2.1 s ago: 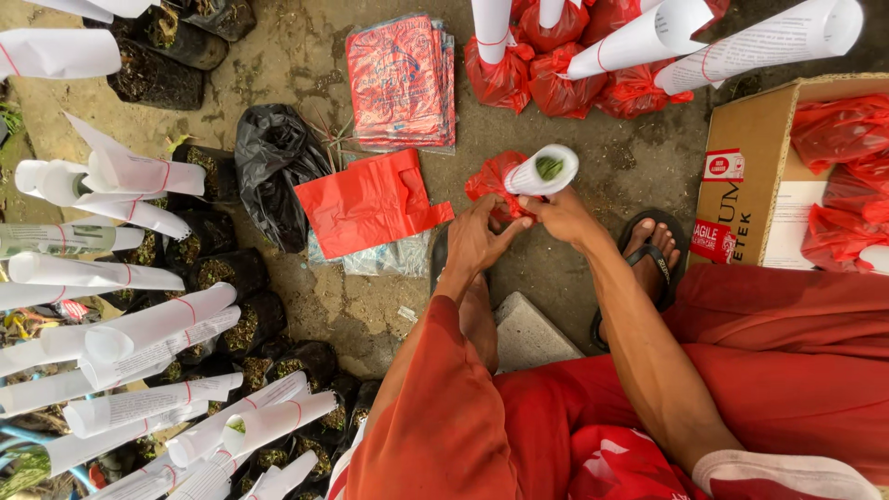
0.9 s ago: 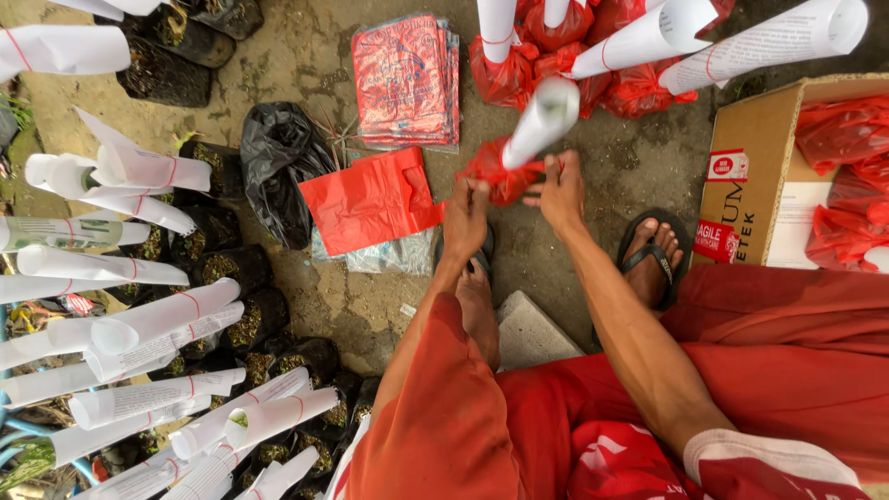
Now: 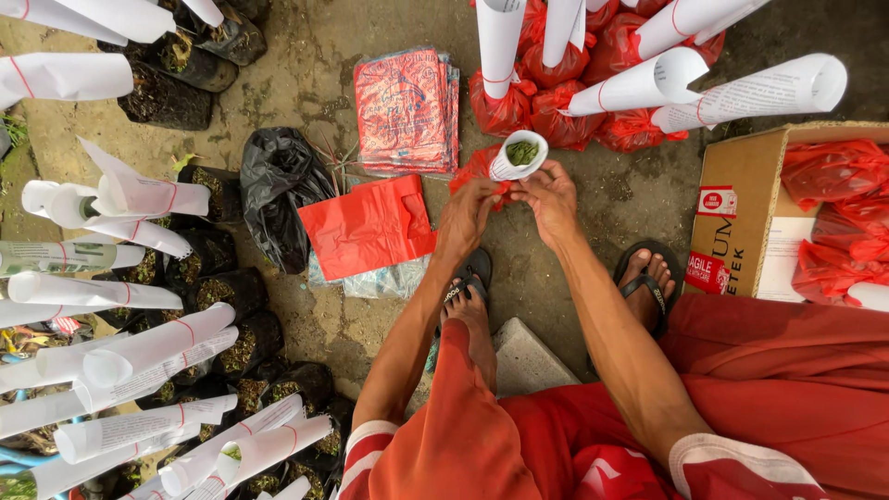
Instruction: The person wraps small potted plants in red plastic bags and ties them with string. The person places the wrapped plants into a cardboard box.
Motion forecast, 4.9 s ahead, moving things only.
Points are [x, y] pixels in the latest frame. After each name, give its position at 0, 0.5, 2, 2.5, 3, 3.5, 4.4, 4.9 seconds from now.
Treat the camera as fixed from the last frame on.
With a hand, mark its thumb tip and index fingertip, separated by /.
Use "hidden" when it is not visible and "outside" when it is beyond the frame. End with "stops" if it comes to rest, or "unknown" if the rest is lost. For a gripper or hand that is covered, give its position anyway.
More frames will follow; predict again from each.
paper-sleeved plant in tied red bag: [503, 164] [495, 163] [513, 176] [510, 184] [518, 173] [527, 166] [537, 127] [537, 127]
red plastic bag: [367, 226] [367, 226] [367, 226] [367, 226] [367, 226] [367, 226] [367, 248] [385, 252]
left hand: [496, 194]/[493, 182] [496, 203]/[503, 194] [513, 215]/[490, 206] [500, 213]/[483, 214] [500, 211]/[489, 211] [489, 205]/[482, 194] [402, 244]/[404, 249] [420, 244]/[418, 242]
right hand: [525, 175]/[527, 163] [510, 147]/[506, 146] [516, 201]/[517, 195] [515, 213]/[510, 203] [525, 193]/[519, 191] [501, 209]/[537, 188] [422, 250]/[425, 234] [422, 252]/[422, 251]

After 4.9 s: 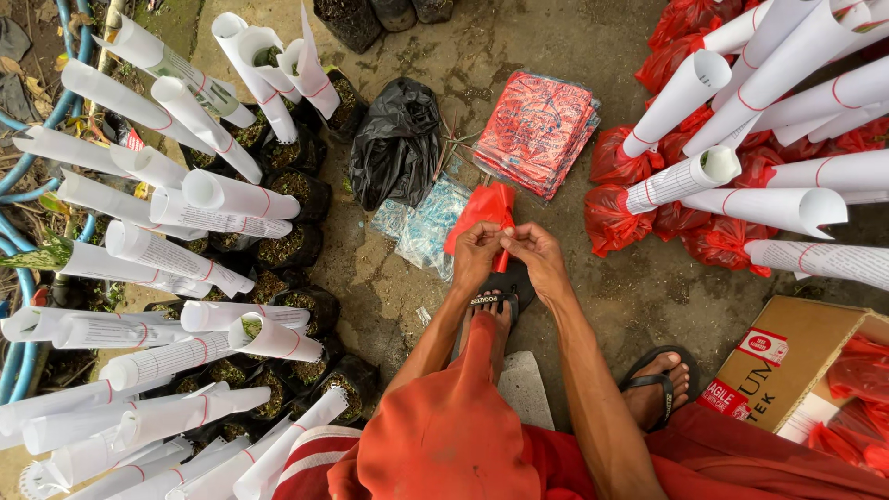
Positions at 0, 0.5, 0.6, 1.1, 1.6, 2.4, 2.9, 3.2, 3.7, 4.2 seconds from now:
red plastic bag: [482, 218] [516, 226] [522, 222] [532, 217] [536, 235] [551, 228] [560, 233] [595, 226] [611, 231] [588, 222]
red plastic bag: hidden hidden hidden hidden hidden hidden hidden [437, 176] [454, 198] [454, 198]
left hand: [507, 232]/[505, 229] [459, 210]/[460, 220] [419, 204]/[421, 211] [518, 213]/[488, 169] [524, 210]/[512, 201] [507, 232]/[485, 209] [527, 225]/[521, 241] [407, 170]/[420, 185] [538, 254]/[536, 226] [529, 208]/[535, 204]
right hand: [510, 237]/[509, 237] [572, 222]/[568, 226] [591, 221]/[584, 225] [564, 226]/[562, 235] [553, 241]/[591, 225] [580, 235]/[591, 231] [590, 237]/[596, 219] [637, 225]/[653, 212] [653, 227]/[653, 216] [621, 229]/[624, 211]

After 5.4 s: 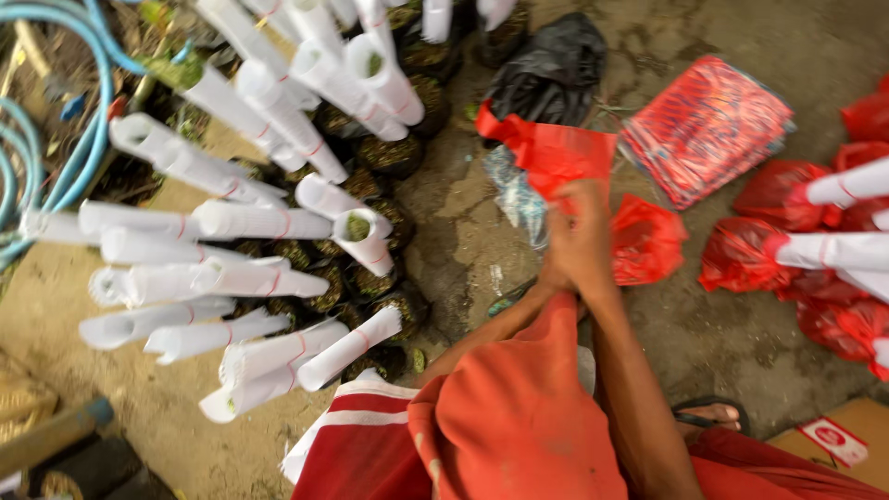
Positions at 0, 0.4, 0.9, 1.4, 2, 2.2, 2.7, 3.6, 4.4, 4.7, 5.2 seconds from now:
paper-sleeved plant in black pot: [343, 206] [343, 206] [419, 165] [852, 216] [812, 248] [782, 226] [791, 196] [725, 219] [720, 225] [736, 209] [744, 211]
red plastic bag: [642, 240] [637, 275] [649, 257] [665, 244] [686, 213] [669, 229] [664, 232] [659, 220] [674, 206] stops
left hand: [592, 246]/[587, 228] [605, 274]/[614, 247] [608, 270]/[617, 231] [634, 233]/[659, 200] [640, 219]/[681, 193] [633, 223]/[681, 201] [655, 244]/[671, 180] [651, 195]/[640, 198] [679, 258]/[689, 247] [677, 241]/[691, 230] [656, 239]/[689, 219]
right hand: [555, 209]/[565, 198] [413, 219]/[436, 226] [454, 203]/[473, 213] [749, 260]/[749, 285] [726, 292]/[727, 306] [731, 271]/[735, 292] [704, 246]/[689, 254] [749, 237]/[753, 231] [697, 254]/[703, 264] [666, 264]/[670, 257] [679, 268]/[680, 258]

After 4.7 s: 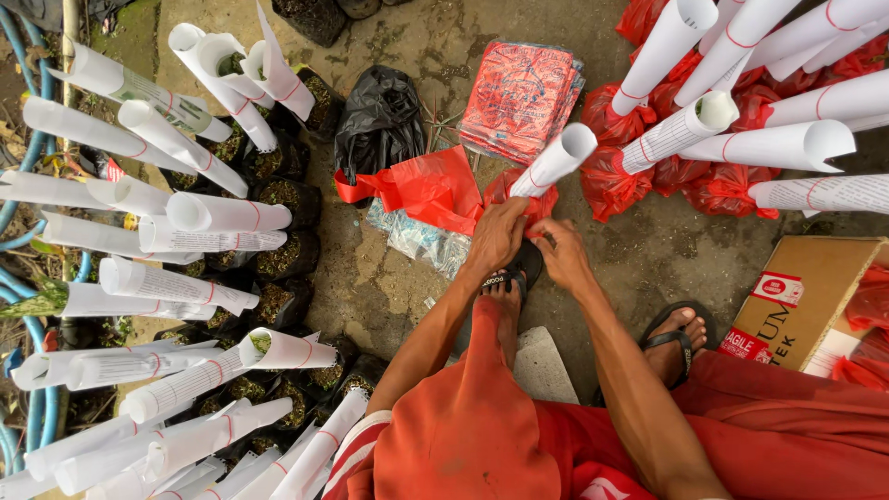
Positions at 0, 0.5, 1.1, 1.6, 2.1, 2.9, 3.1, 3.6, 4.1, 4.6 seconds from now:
paper-sleeved plant in black pot: [538, 176] [538, 178] [539, 201] [540, 205] [536, 203] [518, 209] [528, 208] [540, 205] [546, 224] [540, 205]
red plastic bag: [515, 196] [508, 198] [514, 199] [509, 202] [506, 202] [493, 213] [498, 209] [508, 207] [519, 212] [517, 202]
left hand: [524, 220]/[527, 205] [513, 225]/[521, 197] [515, 238]/[510, 218] [507, 238]/[511, 225] [518, 249]/[505, 236] [482, 225]/[478, 232] [505, 239]/[499, 239] [525, 236]/[519, 232] [524, 243]/[519, 236] [525, 235]/[514, 228]
right hand: [536, 238]/[535, 231] [534, 242]/[529, 233] [521, 225]/[525, 224] [519, 239]/[517, 234] [525, 228]/[521, 240] [548, 212]/[549, 201] [553, 214]/[552, 206] [544, 239]/[543, 228] [541, 265]/[532, 250] [534, 235]/[537, 229]

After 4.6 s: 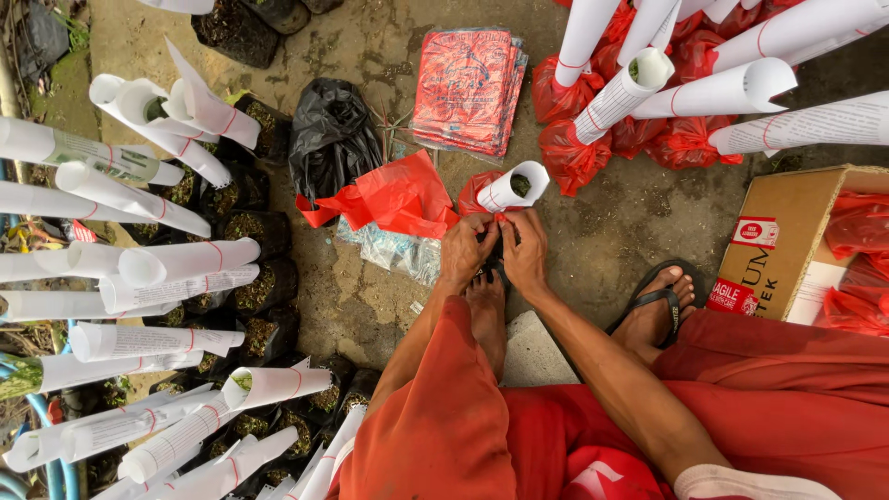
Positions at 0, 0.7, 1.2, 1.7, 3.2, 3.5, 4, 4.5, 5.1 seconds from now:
paper-sleeved plant in black pot: [499, 194] [502, 200] [500, 200] [500, 206] [597, 236] [698, 162] [674, 182] stops
red plastic bag: [478, 194] [480, 196] [478, 197] [481, 198] [559, 218] [646, 173] [631, 184] stops
red plastic bag: [406, 194] [406, 194] [406, 194] [406, 194] [406, 194] [406, 194] [463, 194] [492, 218] [510, 220]
left hand: [497, 225]/[484, 219] [495, 228]/[487, 224] [495, 231]/[486, 226] [487, 230]/[479, 226] [527, 235]/[525, 215] [416, 247]/[412, 212] [466, 219]/[449, 217] [497, 246]/[481, 232] [521, 228]/[511, 232]
right hand: [505, 223]/[506, 217] [504, 223]/[504, 219] [506, 226]/[502, 219] [508, 230]/[497, 224] [547, 228]/[588, 209] [648, 181]/[699, 196] [483, 216]/[480, 220] [501, 213]/[494, 213] [514, 196]/[519, 208]

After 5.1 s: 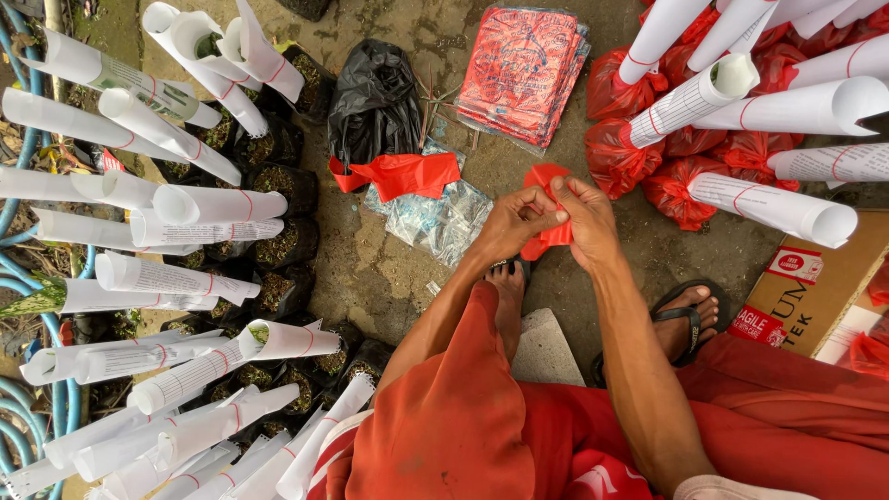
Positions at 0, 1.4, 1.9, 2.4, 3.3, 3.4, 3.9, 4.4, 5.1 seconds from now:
paper-sleeved plant in black pot: [229, 232] [229, 232] [229, 232] [229, 232] [259, 254] [291, 255] [558, 169] [607, 139] [562, 155]
red plastic bag: [546, 208] [543, 189] [547, 192] [518, 206] [518, 187] [511, 183] [486, 177] [532, 188] [525, 197]
left hand: [561, 218]/[549, 221] [497, 171]/[498, 176] [530, 203]/[513, 171] [487, 178]/[482, 173] [331, 263]/[340, 256] [369, 270]/[383, 274] [493, 214]/[495, 231] [517, 189]/[511, 184] [508, 181]/[495, 184]
right hand: [559, 183]/[562, 197] [584, 176]/[588, 176] [579, 175]/[575, 170] [543, 215]/[544, 201] [534, 193]/[572, 178] [519, 197]/[548, 185] [559, 203]/[556, 199] [580, 190]/[580, 198] [567, 197]/[577, 194]

